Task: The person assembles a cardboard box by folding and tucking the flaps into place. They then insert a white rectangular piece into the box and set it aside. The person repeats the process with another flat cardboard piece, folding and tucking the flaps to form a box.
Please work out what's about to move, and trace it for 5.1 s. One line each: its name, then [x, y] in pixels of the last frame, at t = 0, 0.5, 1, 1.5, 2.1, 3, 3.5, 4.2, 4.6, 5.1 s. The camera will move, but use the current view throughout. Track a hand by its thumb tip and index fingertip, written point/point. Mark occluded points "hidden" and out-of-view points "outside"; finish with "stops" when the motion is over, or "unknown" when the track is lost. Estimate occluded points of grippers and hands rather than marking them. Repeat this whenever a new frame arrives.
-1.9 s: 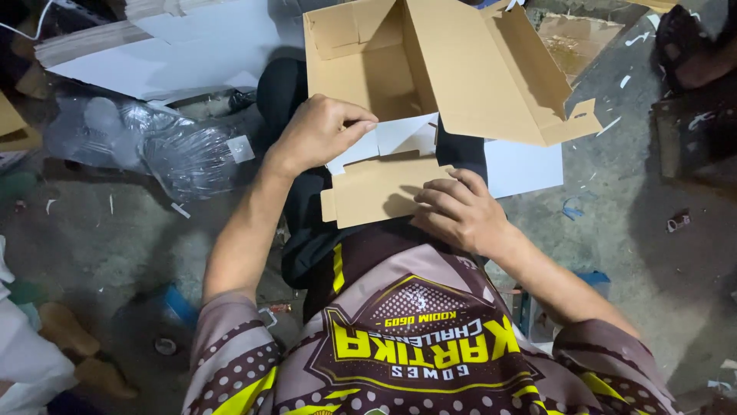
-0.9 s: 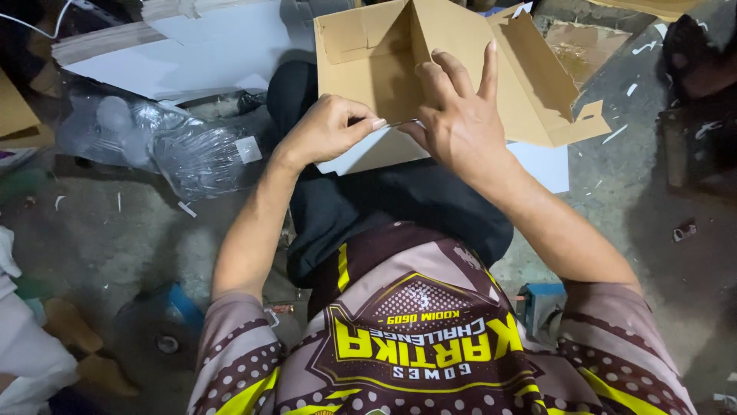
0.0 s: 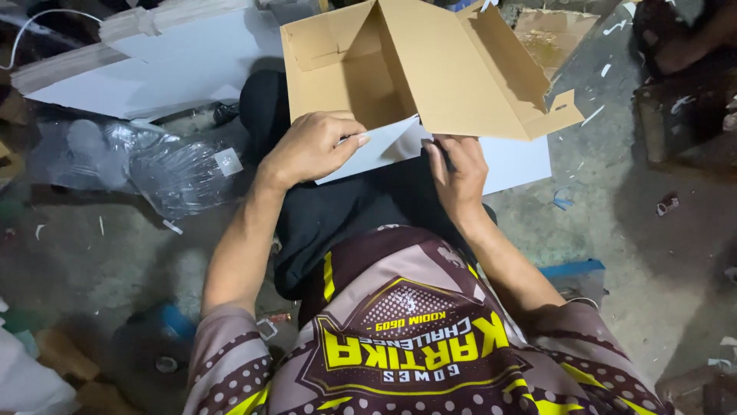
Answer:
brown and white cardboard box with hinged lid: [403, 90] [401, 89] [398, 83] [387, 90] [381, 92] [380, 93] [382, 88] [393, 94] stops
left hand: [361, 136]/[368, 141] [363, 135]/[366, 143] [347, 140]/[350, 146] [266, 142]/[271, 130] [311, 197]/[284, 172] [308, 175]/[294, 165] [312, 203]/[285, 189] [314, 202]/[299, 187] [311, 201]/[305, 190] [312, 198]/[308, 193]
right hand: [429, 142]/[432, 136] [412, 137]/[417, 141] [377, 149]/[363, 132] [374, 135]/[365, 128] [375, 139]/[368, 134] [366, 142]/[357, 134] [437, 182]/[442, 179] [430, 170]/[435, 148] [428, 168]/[425, 156] [428, 161]/[425, 154]

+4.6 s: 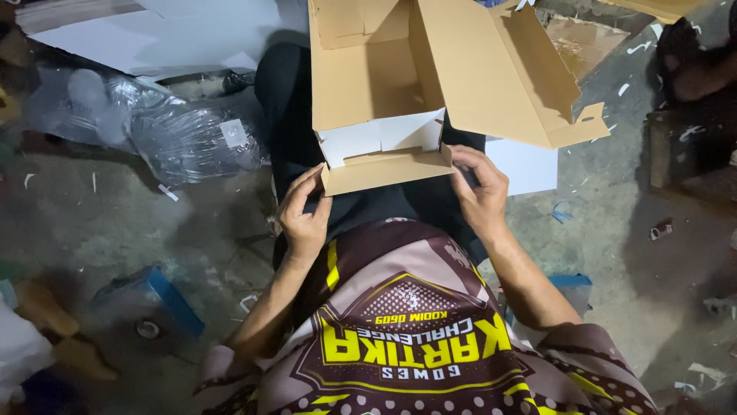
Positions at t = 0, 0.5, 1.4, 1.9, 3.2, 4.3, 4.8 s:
brown and white cardboard box with hinged lid: [423, 86] [423, 83] [419, 80] [419, 80] [422, 74] [417, 79] [414, 74]
left hand: [327, 185]/[323, 173] [327, 182]/[325, 176] [327, 180]/[324, 175] [328, 167]/[323, 168] [319, 155]/[328, 146] [316, 136]/[335, 115] [317, 132]/[322, 124]
right hand: [450, 166]/[449, 153] [450, 160]/[448, 151] [451, 161]/[449, 154] [445, 155]/[446, 152] [448, 140]/[440, 141] [437, 124]/[428, 90] [437, 115]/[440, 104]

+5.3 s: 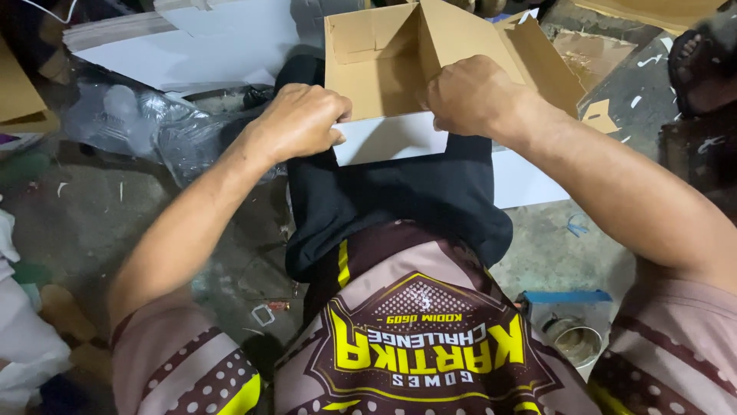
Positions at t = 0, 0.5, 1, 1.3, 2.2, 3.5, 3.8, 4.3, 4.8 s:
brown and white cardboard box with hinged lid: [421, 81] [430, 78] [434, 83] [437, 81] [421, 71] [377, 94] [378, 97] [376, 96] [378, 89]
left hand: [337, 139]/[335, 128] [332, 139]/[312, 94] [347, 151]/[337, 149] [302, 95]/[304, 97] [288, 9]/[296, 1] [450, 187]/[444, 173] [441, 183]/[446, 184] [465, 192]/[464, 167] [467, 171]/[470, 179]
right hand: [435, 123]/[445, 105] [454, 156]/[462, 146] [441, 147]/[447, 136] [438, 148]/[444, 146] [432, 205]/[423, 187] [481, 171]/[487, 165] [484, 172]/[485, 170] [484, 165]/[485, 169] [483, 165]/[484, 169]

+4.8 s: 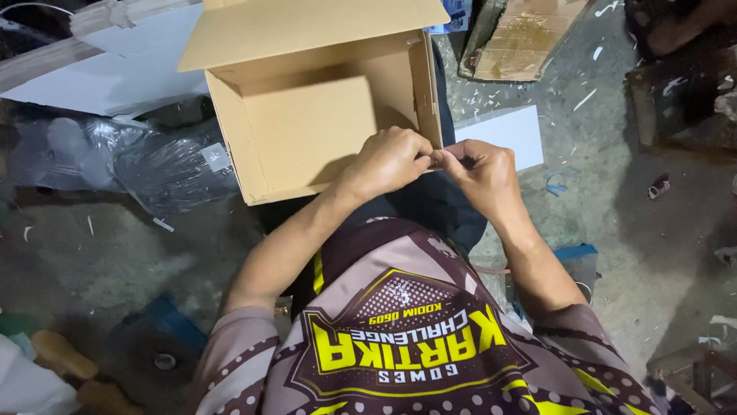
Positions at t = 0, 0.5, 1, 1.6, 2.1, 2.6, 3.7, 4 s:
brown and white cardboard box with hinged lid: [320, 86] [320, 91] [319, 95] [324, 88] [324, 85] [325, 85] [327, 70] [328, 71]
left hand: [426, 159]/[431, 166] [424, 165]/[434, 170] [426, 174]/[426, 178] [429, 172]/[425, 178] [429, 170]/[429, 174] [433, 175]/[428, 180] [419, 35]/[413, 55] [422, 37]/[412, 56]
right hand: [439, 152]/[442, 156] [441, 151]/[443, 158] [442, 150]/[446, 160] [421, 70]/[434, 42] [429, 51]/[427, 49] [433, 54]/[436, 63] stops

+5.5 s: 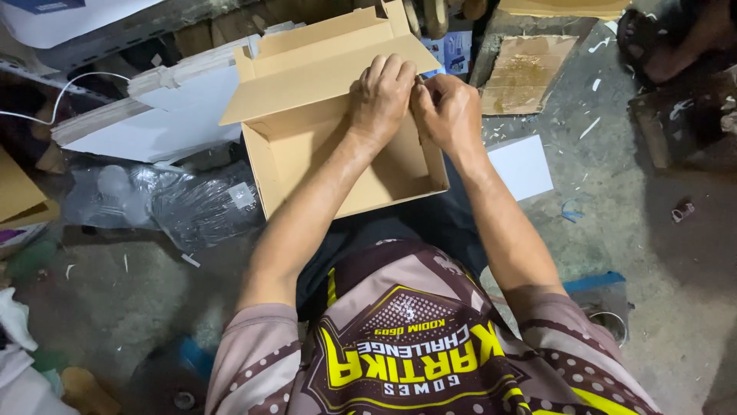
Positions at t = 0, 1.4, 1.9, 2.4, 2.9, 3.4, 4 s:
brown and white cardboard box with hinged lid: [336, 113] [339, 119] [332, 124] [336, 115] [329, 98] [322, 97] [320, 94]
left hand: [411, 78]/[403, 81] [371, 72]/[371, 69] [215, 142]/[241, 131] [234, 96]/[246, 114] [235, 107]/[223, 91] [226, 101]/[211, 79] [224, 101]/[207, 81]
right hand: [424, 89]/[430, 101] [425, 88]/[430, 97] [412, 92]/[417, 102] [419, 92]/[423, 93] [429, 58]/[428, 46] [432, 63]/[428, 46] [425, 41]/[438, 41]

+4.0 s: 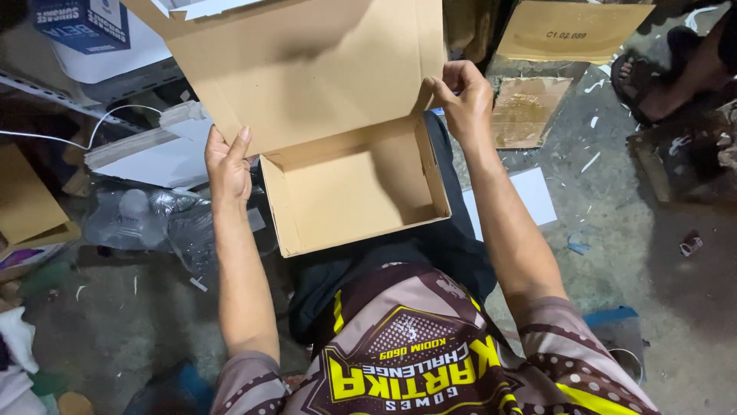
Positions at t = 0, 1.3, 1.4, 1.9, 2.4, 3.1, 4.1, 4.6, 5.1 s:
brown and white cardboard box with hinged lid: [334, 124] [336, 125] [336, 126] [338, 124] [342, 124] [341, 124] [343, 126] [347, 128] [349, 129]
left hand: [247, 129]/[234, 112] [247, 126]/[236, 115] [249, 129]/[236, 107] [249, 129]/[235, 106] [166, 48]/[131, 19] [143, 17]/[163, 28] [177, 38]/[192, 13] [206, 16]/[209, 7] [190, 28]/[205, 15]
right hand: [430, 79]/[441, 79] outside outside/[463, 2] outside [451, 3]/[472, 13] outside outside unknown

